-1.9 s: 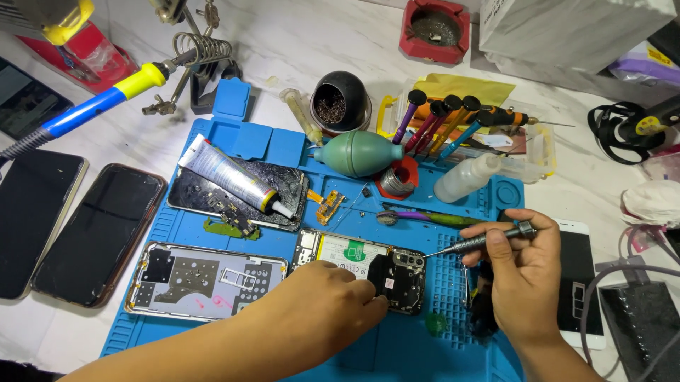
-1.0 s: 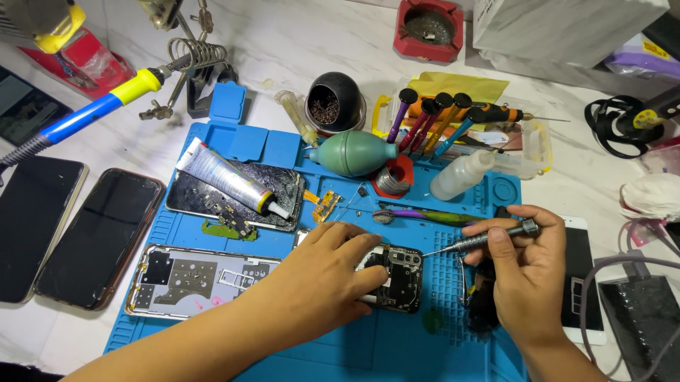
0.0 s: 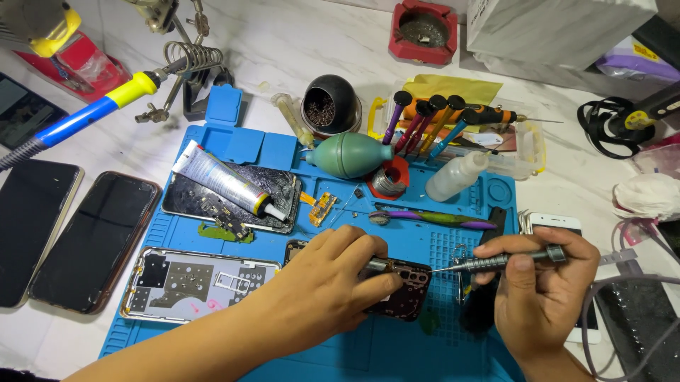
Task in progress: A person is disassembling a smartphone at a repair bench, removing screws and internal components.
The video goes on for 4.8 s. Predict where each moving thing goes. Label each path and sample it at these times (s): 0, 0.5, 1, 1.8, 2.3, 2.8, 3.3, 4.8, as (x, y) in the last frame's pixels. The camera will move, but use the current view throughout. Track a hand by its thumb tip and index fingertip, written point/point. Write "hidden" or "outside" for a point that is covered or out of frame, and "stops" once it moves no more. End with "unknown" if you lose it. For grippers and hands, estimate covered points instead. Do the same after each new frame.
opened smartphone with exposed battery: (359, 280) (361, 280) (361, 280) (359, 280) (360, 281) (362, 282) (367, 279) (345, 285)
silver precision screwdriver: (499, 261) (496, 250) (499, 264) (491, 276) (486, 255) (478, 254) (496, 253) (485, 243)
left hand: (360, 297)/(390, 280) (366, 290)/(390, 285) (363, 291)/(393, 284) (362, 288)/(402, 275) (354, 308)/(401, 276) (374, 283)/(406, 287) (365, 310)/(422, 265) (289, 228)/(312, 227)
right hand: (524, 255)/(543, 240) (515, 237)/(523, 217) (526, 262)/(541, 240) (510, 279)/(532, 266) (501, 249)/(519, 235) (494, 242)/(506, 226) (519, 245)/(536, 228) (488, 245)/(514, 255)

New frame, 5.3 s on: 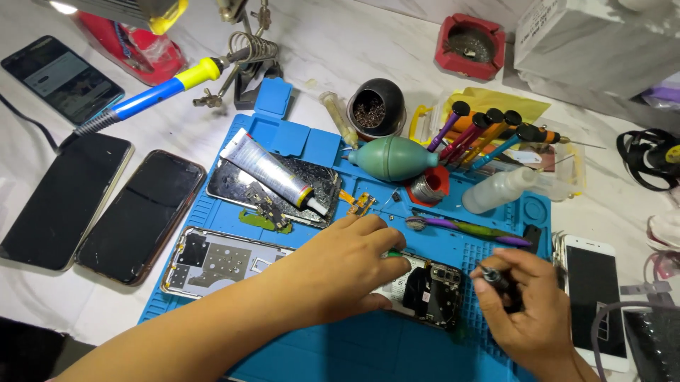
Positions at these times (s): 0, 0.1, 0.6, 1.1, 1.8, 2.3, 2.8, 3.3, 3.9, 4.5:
opened smartphone with exposed battery: (399, 284) (402, 286) (405, 286) (405, 285) (416, 314) (415, 310) (408, 310) (407, 309) (403, 291) (392, 267)
silver precision screwdriver: (495, 279) (480, 283) (459, 310) (473, 303) (529, 335) (527, 330) (526, 332) (525, 332) (559, 308) (489, 289)
left hand: (385, 307)/(400, 270) (391, 307)/(393, 282) (399, 308)/(427, 293) (389, 323)/(433, 266) (423, 313)/(413, 286) (431, 292)/(428, 281) (408, 241)/(422, 256) (409, 221)/(441, 233) (424, 267)/(425, 256) (416, 242)/(400, 235)
right hand: (479, 285)/(501, 249) (467, 291)/(473, 262) (439, 308)/(440, 302) (458, 303)/(450, 300) (484, 321)/(502, 326) (479, 314)/(503, 318) (479, 316)/(503, 318) (478, 315)/(505, 318) (543, 316)/(526, 286) (463, 301)/(476, 248)

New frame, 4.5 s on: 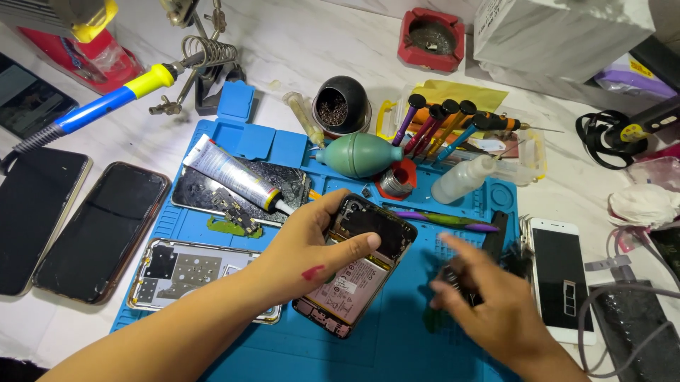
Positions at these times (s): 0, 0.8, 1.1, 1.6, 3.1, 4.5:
opened smartphone with exposed battery: (355, 265) (353, 263) (351, 265) (345, 268) (371, 269) (359, 289)
silver precision screwdriver: (452, 278) (412, 342) (412, 342) (412, 342) hidden hidden
curved metal tweezers: (525, 244) (525, 244) (532, 229) (494, 233) (412, 271) (406, 275)
flat black glossy strip: (514, 263) (514, 263) (501, 290) (484, 301) (449, 345) (449, 345)
left hand: (379, 238)/(365, 232) (375, 230)/(353, 232) (377, 233)/(354, 235) (371, 234)/(351, 234) (379, 253)/(355, 247) (379, 247)/(361, 248)
right hand: (435, 292)/(444, 238) (525, 240)/(532, 224) (523, 219)/(539, 217) (540, 217)/(545, 223) (438, 294)/(436, 275) (435, 298)/(433, 284)

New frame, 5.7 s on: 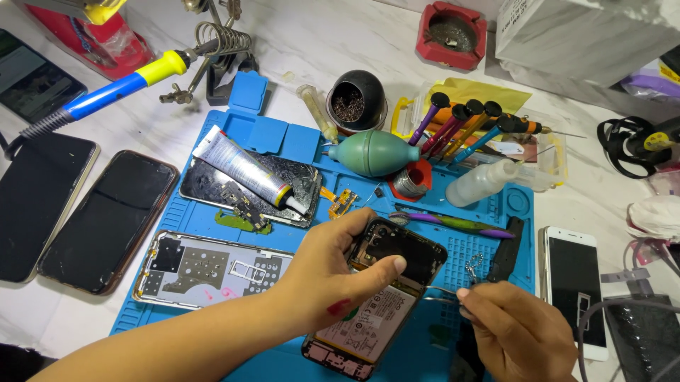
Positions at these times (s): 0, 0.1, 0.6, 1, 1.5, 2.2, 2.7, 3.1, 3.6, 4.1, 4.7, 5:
curved metal tweezers: (453, 296) (453, 295) (449, 303) (450, 303) (450, 304) (447, 305) (447, 304) (447, 304) (446, 304) (461, 296) (467, 286) (468, 288)
left hand: (403, 261)/(373, 259) (403, 261)/(373, 259) (407, 274)/(369, 269) (409, 275)/(373, 272) (396, 256)/(369, 273) (366, 299)/(396, 276) (365, 299)/(395, 276) (367, 300)/(398, 273) (365, 299)/(400, 274) (361, 287)/(389, 267) (364, 292)/(391, 268) (363, 296)/(393, 274)
right hand: (468, 307)/(462, 292) (465, 306)/(461, 291) (469, 307)/(456, 299) (471, 308)/(463, 305) (469, 312)/(458, 297) (465, 308)/(456, 306) (465, 308)/(456, 302) (465, 308)/(455, 297) (467, 310)/(454, 297) (479, 301)/(470, 290) (483, 293)/(479, 283) (488, 296)/(477, 288)

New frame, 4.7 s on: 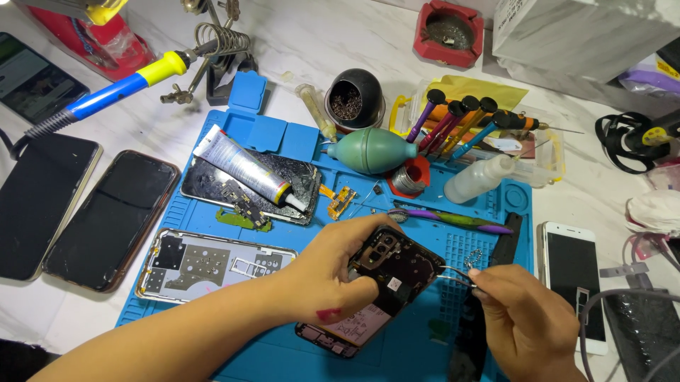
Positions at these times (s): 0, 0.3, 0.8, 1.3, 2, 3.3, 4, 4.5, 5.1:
opened smartphone with exposed battery: (371, 292) (371, 296) (371, 298) (372, 298) (374, 297) (370, 292) (377, 295) (379, 299) (382, 303)
curved metal tweezers: (465, 279) (466, 282) (466, 282) (467, 282) (469, 275) (467, 273) (469, 282) (470, 284) (476, 297)
left hand: (362, 284)/(389, 261) (361, 288)/(391, 267) (365, 291)/(394, 269) (363, 290)/(394, 267) (355, 297)/(393, 276) (394, 242)/(389, 258) (395, 285)/(403, 264) (398, 293)/(414, 262) (392, 302)/(419, 268)
right hand: (481, 286)/(477, 276) (486, 289)/(475, 281) (489, 291)/(469, 281) (488, 290)/(467, 282) (485, 280)/(468, 272) (483, 278)/(469, 268) (483, 289)/(474, 272) (485, 294)/(477, 281) (493, 304)/(484, 288)

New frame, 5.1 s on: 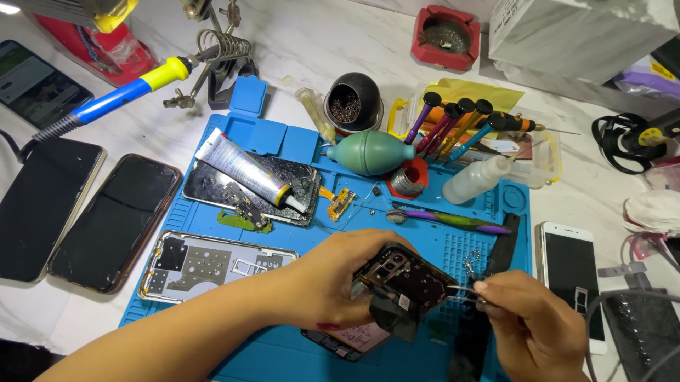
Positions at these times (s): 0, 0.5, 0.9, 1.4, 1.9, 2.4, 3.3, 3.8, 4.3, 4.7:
opened smartphone with exposed battery: (379, 301) (381, 301) (380, 301) (382, 300) (385, 303) (376, 291) (377, 283) (373, 281) (361, 293) (358, 295)
curved metal tweezers: (473, 296) (473, 295) (473, 297) (470, 297) (471, 300) (472, 274) (462, 276) stops
left hand: (389, 300)/(415, 267) (391, 301)/(419, 271) (378, 298)/(416, 267) (381, 293)/(417, 266) (386, 298)/(421, 268) (390, 273)/(405, 256) (393, 279)/(407, 249) (374, 245)/(398, 238) (379, 234)/(380, 250) (376, 235)/(366, 255)
right hand: (490, 302)/(480, 287) (493, 305)/(484, 285) (490, 305)/(484, 286) (488, 307)/(483, 286) (494, 313)/(484, 289) (490, 284)/(481, 269) (473, 324)/(468, 309) unknown

